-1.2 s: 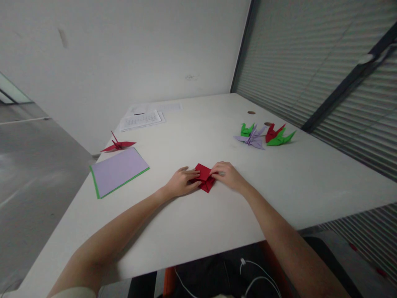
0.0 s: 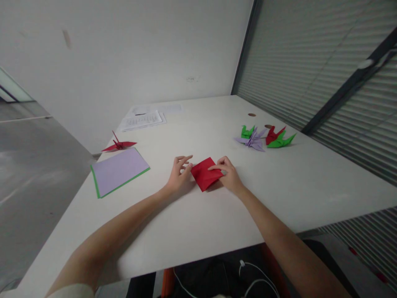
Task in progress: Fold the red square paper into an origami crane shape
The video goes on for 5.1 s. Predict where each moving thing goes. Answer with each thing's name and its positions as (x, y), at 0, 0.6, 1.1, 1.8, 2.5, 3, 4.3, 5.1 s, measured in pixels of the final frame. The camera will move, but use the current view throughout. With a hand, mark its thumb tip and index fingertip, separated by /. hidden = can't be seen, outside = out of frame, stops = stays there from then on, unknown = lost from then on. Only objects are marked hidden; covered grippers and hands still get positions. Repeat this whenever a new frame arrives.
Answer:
left hand: (191, 164)/(193, 158) (198, 173)/(198, 165) (199, 175)/(196, 161) (196, 170)/(196, 161) (194, 169)/(197, 164) (192, 169)/(198, 164) (199, 175)/(198, 161) (202, 180)/(200, 166)
right hand: (214, 171)/(207, 170) (213, 172)/(213, 152) (210, 168)/(217, 150) (227, 154)/(211, 163) (215, 165)/(208, 164) (225, 156)/(204, 168) (209, 177)/(206, 169) (209, 181)/(203, 175)

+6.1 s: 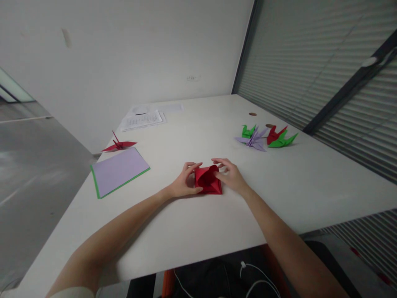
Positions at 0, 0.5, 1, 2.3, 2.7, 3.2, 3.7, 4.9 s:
red folded origami paper: (208, 180) (201, 185) (199, 185) (204, 187) (204, 188) (203, 183) (196, 182) (203, 180)
left hand: (202, 189)/(203, 164) (196, 175)/(202, 169) (192, 176)/(200, 169) (195, 179)/(203, 174) (196, 178)/(202, 174) (194, 173)/(194, 176) (193, 170)/(190, 172) (199, 172)/(199, 168)
right hand: (214, 172)/(210, 161) (209, 176)/(210, 176) (206, 180)/(204, 178) (207, 179)/(200, 174) (206, 177)/(201, 176) (209, 172)/(213, 173) (202, 174)/(203, 175) (207, 172)/(207, 169)

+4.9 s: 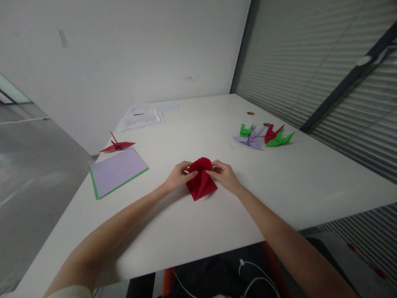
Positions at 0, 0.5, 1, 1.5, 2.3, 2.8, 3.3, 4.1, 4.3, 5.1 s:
left hand: (197, 171)/(198, 167) (190, 177)/(197, 173) (195, 165)/(197, 174) (198, 166)/(199, 171) (201, 179)/(200, 169) (200, 177)/(201, 171) (202, 179)/(202, 172) (197, 173)/(199, 168) (195, 169)/(197, 167) (198, 177)/(199, 171)
right hand: (206, 171)/(206, 168) (203, 178)/(200, 173) (207, 169)/(205, 169) (205, 171)/(205, 169) (206, 173)/(207, 170) (203, 175)/(201, 177) (202, 175)/(205, 176) (201, 173)/(208, 156) (208, 165)/(203, 163) (202, 177)/(200, 176)

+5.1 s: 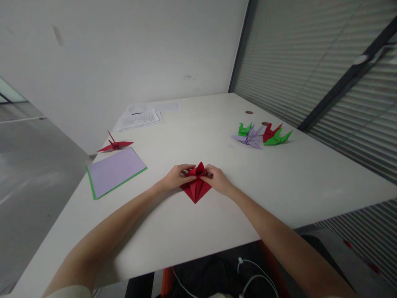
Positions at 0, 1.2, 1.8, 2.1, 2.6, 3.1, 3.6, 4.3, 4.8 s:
red folded origami paper: (197, 184) (201, 175) (199, 176) (200, 174) (200, 174) (199, 176) (198, 178) (191, 201) (192, 199)
left hand: (196, 177)/(198, 170) (192, 172)/(189, 167) (190, 169)/(184, 165) (190, 171)/(191, 169) (191, 170)/(192, 170) (192, 169)/(192, 171) (194, 171)/(190, 176) (201, 190)/(200, 192) (191, 187)/(198, 178)
right hand: (200, 176)/(199, 176) (211, 171)/(201, 169) (211, 169)/(204, 170) (212, 168)/(205, 166) (211, 168)/(205, 166) (208, 168)/(205, 169) (203, 175)/(202, 172) (206, 179)/(206, 178) (208, 184)/(212, 183)

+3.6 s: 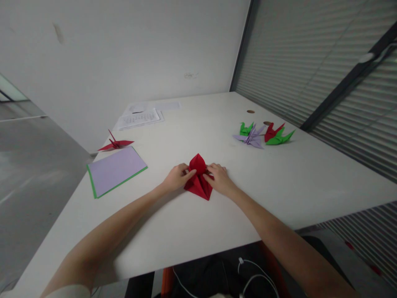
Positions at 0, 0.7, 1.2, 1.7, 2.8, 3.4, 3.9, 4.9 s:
red folded origami paper: (198, 178) (192, 201) (193, 198) (194, 185) (192, 184) (198, 183) (196, 179) (198, 180)
left hand: (195, 170)/(191, 175) (202, 190)/(200, 191) (192, 187)/(199, 178) (187, 177)/(193, 176) (182, 175)/(191, 179) (197, 187)/(196, 187) (195, 183)/(193, 182) (198, 183)/(192, 182)
right hand: (204, 175)/(202, 172) (207, 178)/(207, 178) (208, 183)/(213, 182) (211, 176)/(212, 176) (216, 176)/(212, 178) (215, 179)/(211, 178) (211, 180)/(209, 180) (209, 185)/(208, 180)

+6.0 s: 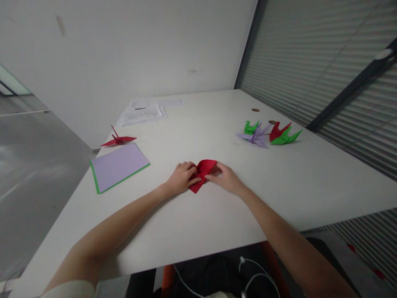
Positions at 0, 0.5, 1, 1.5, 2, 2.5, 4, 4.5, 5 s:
left hand: (201, 180)/(196, 176) (204, 184)/(203, 171) (201, 180)/(205, 169) (202, 179)/(204, 165) (199, 179)/(205, 169) (200, 179)/(205, 168) (196, 181)/(206, 172) stops
right hand: (205, 176)/(205, 171) (215, 175)/(216, 176) (216, 170)/(218, 174) (208, 179)/(200, 175) (203, 180)/(199, 183) (202, 182)/(198, 184) (214, 172)/(210, 174) (217, 172)/(215, 175) (219, 175)/(214, 177)

